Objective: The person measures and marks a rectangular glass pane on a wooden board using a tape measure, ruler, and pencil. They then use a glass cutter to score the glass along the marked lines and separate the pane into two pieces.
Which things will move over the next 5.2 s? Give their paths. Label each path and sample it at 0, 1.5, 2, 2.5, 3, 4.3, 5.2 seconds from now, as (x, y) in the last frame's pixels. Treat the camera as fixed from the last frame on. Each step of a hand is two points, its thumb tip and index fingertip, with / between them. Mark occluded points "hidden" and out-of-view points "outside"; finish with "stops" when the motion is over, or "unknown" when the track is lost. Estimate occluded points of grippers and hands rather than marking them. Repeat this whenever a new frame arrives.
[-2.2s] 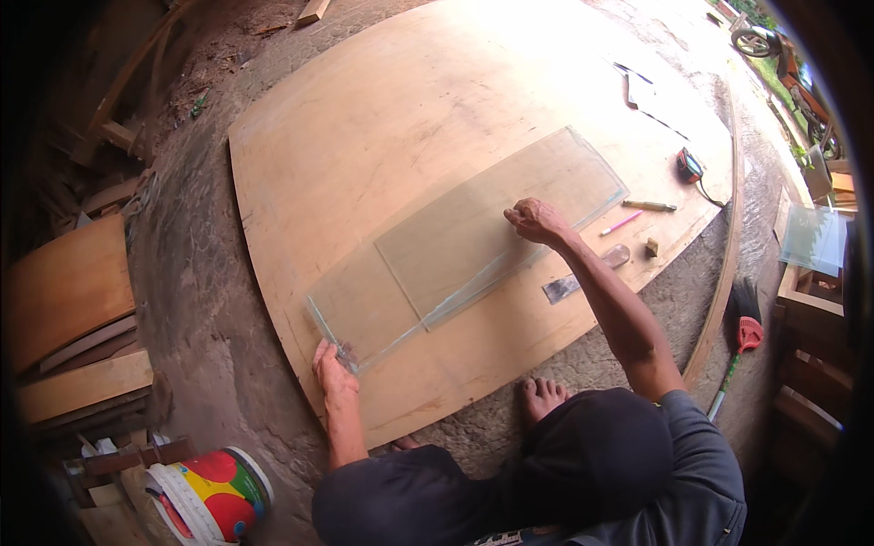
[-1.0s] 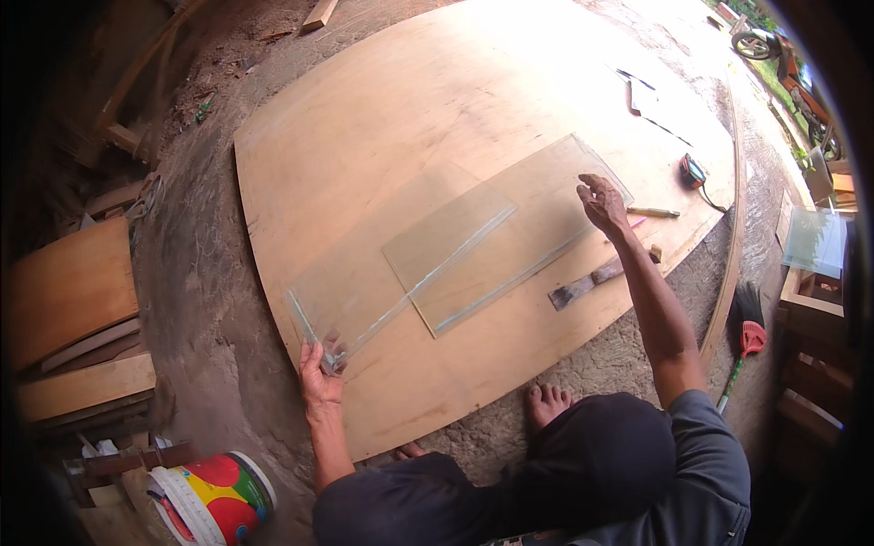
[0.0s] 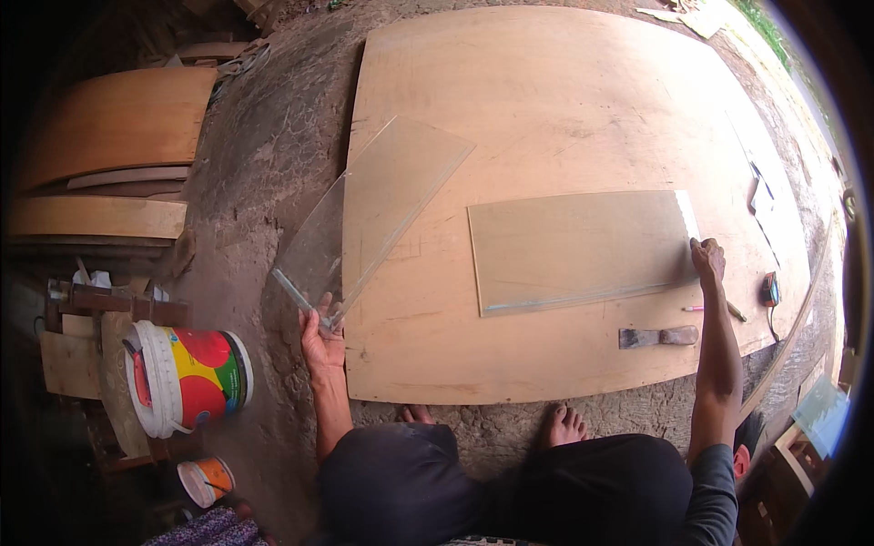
shorter rectangular glass pane: (369, 216) (262, 254) (237, 275) (206, 279) (232, 256) (478, 246) (489, 238)
longer rectangular glass pane: (590, 248) (440, 256) (454, 250) (436, 214) (431, 217) (549, 108) (518, 211)
left hand: (310, 310)/(304, 294) (258, 358)/(253, 345) (243, 379)/(238, 366) (225, 379)/(223, 368) (234, 342)/(229, 331) (374, 290)/(377, 268) (388, 278)/(390, 263)
right hand: (692, 239)/(703, 246) (376, 321)/(360, 301) (351, 317)/(339, 289) (301, 272)/(301, 267) (387, 230)/(370, 227) (633, 137)/(621, 113) (545, 231)/(508, 213)

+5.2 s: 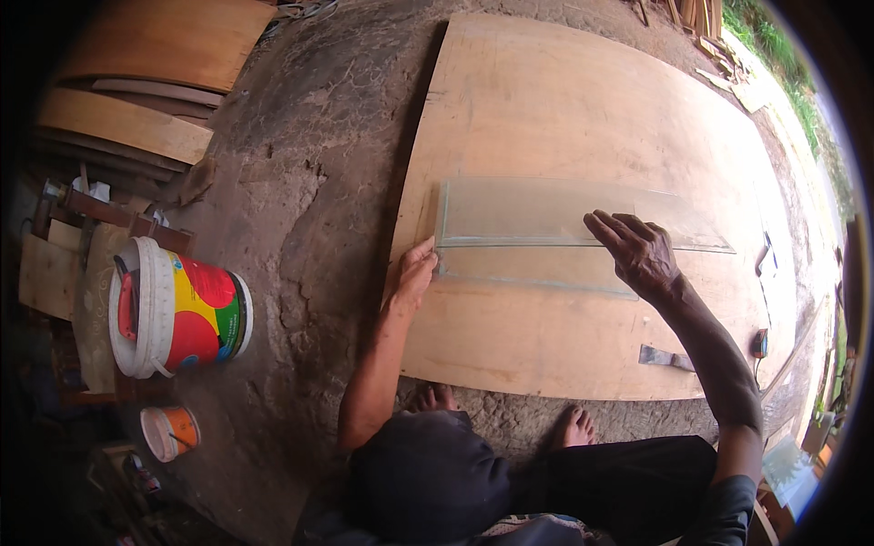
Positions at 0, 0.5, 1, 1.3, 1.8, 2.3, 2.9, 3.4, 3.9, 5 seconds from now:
longer rectangular glass pane: (587, 218) (578, 221) (575, 223) (577, 234) (566, 247) (561, 245) stops
left hand: (435, 252)/(437, 238) (425, 248)/(429, 239) (402, 236)/(426, 235) (402, 238)/(425, 235) (420, 266)/(422, 255) (435, 285)/(422, 258) (440, 294)/(429, 263) (443, 287)/(428, 259) (444, 284)/(428, 256) (429, 284)/(417, 256)
right hand: (614, 241)/(591, 217) (591, 245)/(570, 217) (580, 250)/(560, 217) (570, 259)/(555, 225) (546, 289)/(532, 265) (547, 306)/(535, 270) (665, 286)/(670, 283) (666, 282)/(666, 284) (666, 279)/(665, 281) (660, 281)/(658, 277)

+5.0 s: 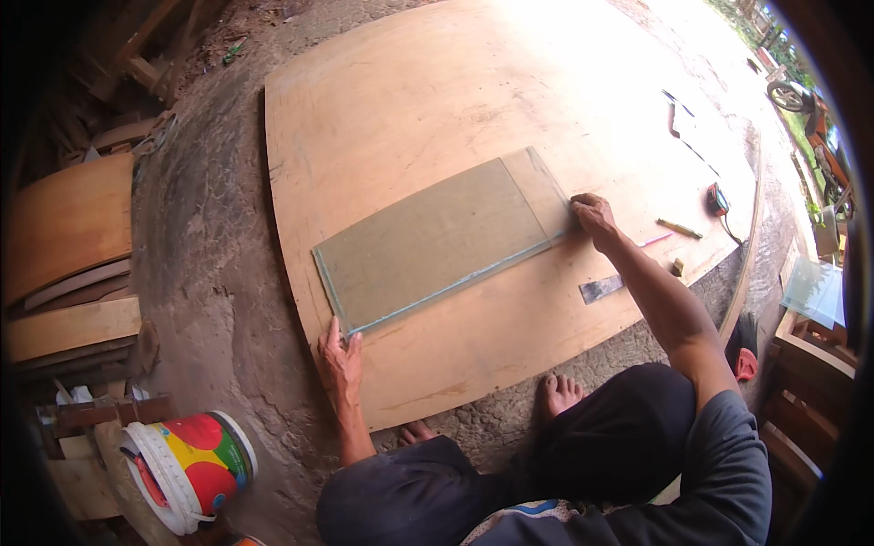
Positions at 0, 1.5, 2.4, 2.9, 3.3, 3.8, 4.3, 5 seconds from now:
pink pencil: (655, 240) (655, 240) (705, 167) (711, 156) (678, 158) (659, 130) (655, 138) (650, 136)
white paper with notes: (695, 139) (695, 139) (695, 139) (696, 135) (660, 136) (647, 142) stops
left hand: (357, 336)/(334, 317) (405, 207)/(394, 193) (293, 287)/(271, 267) (419, 273)/(407, 225) (475, 250)/(462, 192) (540, 291)/(518, 241) (505, 279)/(483, 237) (497, 287)/(488, 246)
right hand: (573, 205)/(570, 200) (676, 253)/(669, 241) (677, 153)/(676, 148) (684, 148)/(683, 146) (642, 151)/(645, 146) (670, 120)/(645, 128) (636, 136)/(633, 138) (633, 136)/(629, 137)

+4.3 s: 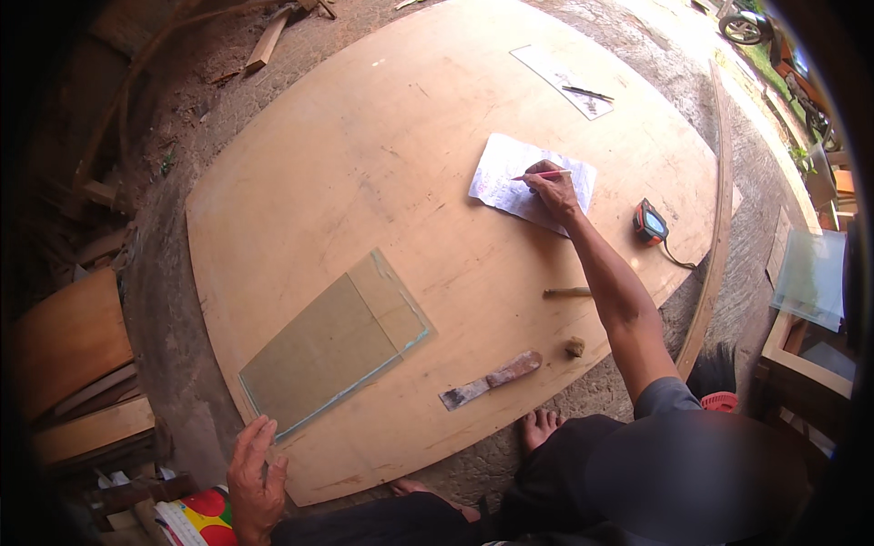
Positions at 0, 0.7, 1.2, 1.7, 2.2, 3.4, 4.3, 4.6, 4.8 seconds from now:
longer rectangular glass pane: (335, 341) (335, 341) (335, 341) (335, 341) (335, 341) (351, 332) (343, 337) stops
pink pencil: (542, 175) (536, 174) (536, 172) (552, 165) (508, 267) (515, 283) stops
left hand: (282, 457)/(268, 425) (285, 458)/(277, 427) (287, 454)/(281, 425) (287, 460)/(280, 429) (275, 434)/(268, 419) (279, 416)/(270, 412) stops
right hand: (525, 175)/(524, 176) (521, 175)/(520, 176) (521, 172)/(521, 173) (537, 158)/(531, 163) (505, 282)/(526, 288) (466, 312)/(460, 291) (446, 314)/(445, 295) (450, 296)/(451, 280) (452, 293)/(451, 278)

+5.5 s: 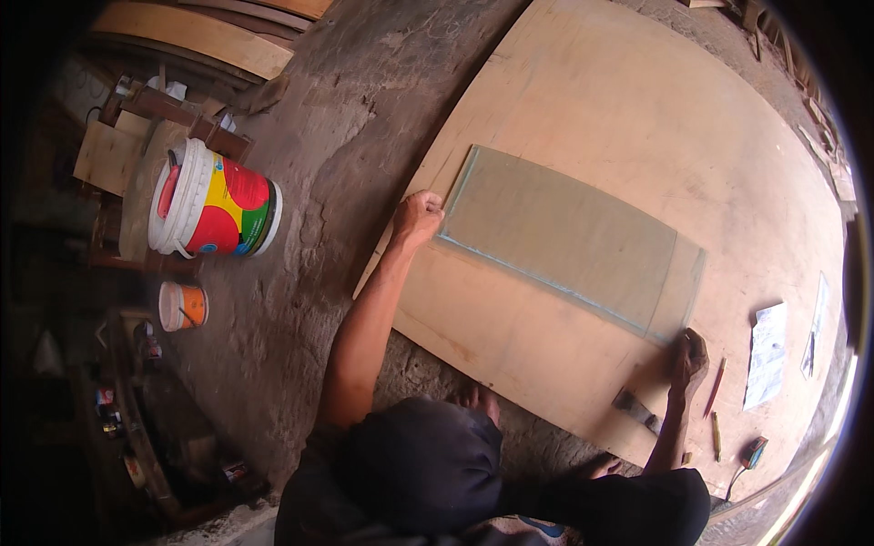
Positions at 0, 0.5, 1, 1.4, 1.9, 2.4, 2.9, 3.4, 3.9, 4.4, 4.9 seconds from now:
long wooden straightedge: hidden hidden hidden hidden hidden hidden (727, 516) (717, 527) (739, 524) (763, 355) (673, 237)
left hand: (441, 209)/(439, 200) (461, 175)/(461, 166) (455, 177)/(453, 164) (448, 176)/(443, 161) (456, 171)/(450, 152) (583, 288)/(600, 264) (576, 272)/(593, 252) (588, 243)/(619, 222) (704, 214)/(712, 193) (727, 282)/(720, 274) (669, 267)/(675, 244)
right hand: (685, 338)/(686, 331) (685, 337)/(685, 332) (682, 338)/(685, 329) (676, 336)/(680, 328) (646, 347)/(656, 327) (650, 371)/(658, 354) (651, 515)/(671, 525) (624, 534)/(643, 541) outside (652, 498)/(681, 456) (613, 382)/(658, 352)

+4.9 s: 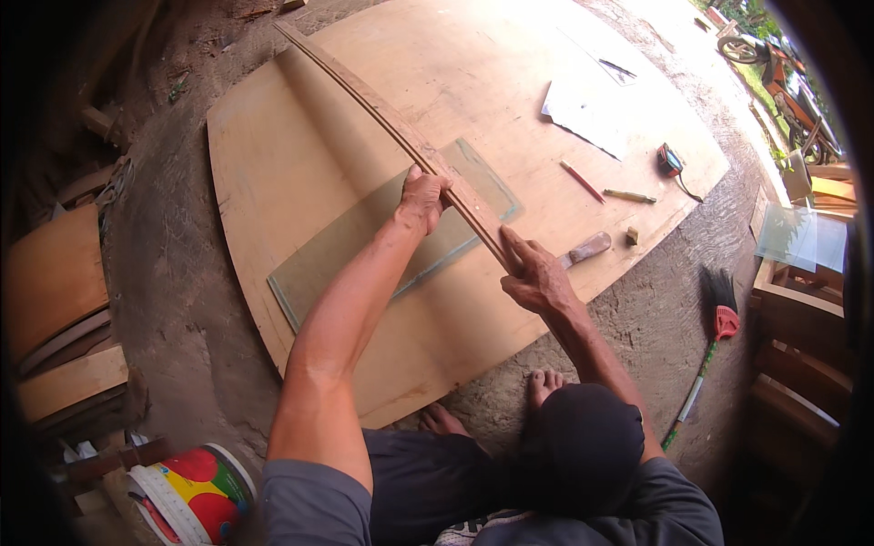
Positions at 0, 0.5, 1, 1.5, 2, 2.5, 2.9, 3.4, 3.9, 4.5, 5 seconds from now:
long wooden straightedge: (429, 162) (422, 195) (426, 191) (430, 189) (432, 186) stops
left hand: (450, 180)/(437, 162) (406, 191)/(401, 180) (420, 193)/(382, 174) (451, 199)/(397, 169) (458, 197)/(400, 165) (457, 196)/(404, 165) stops
right hand: (512, 280)/(510, 227) (515, 342)/(533, 291) (521, 345)/(534, 297) (531, 356)/(547, 311) stops

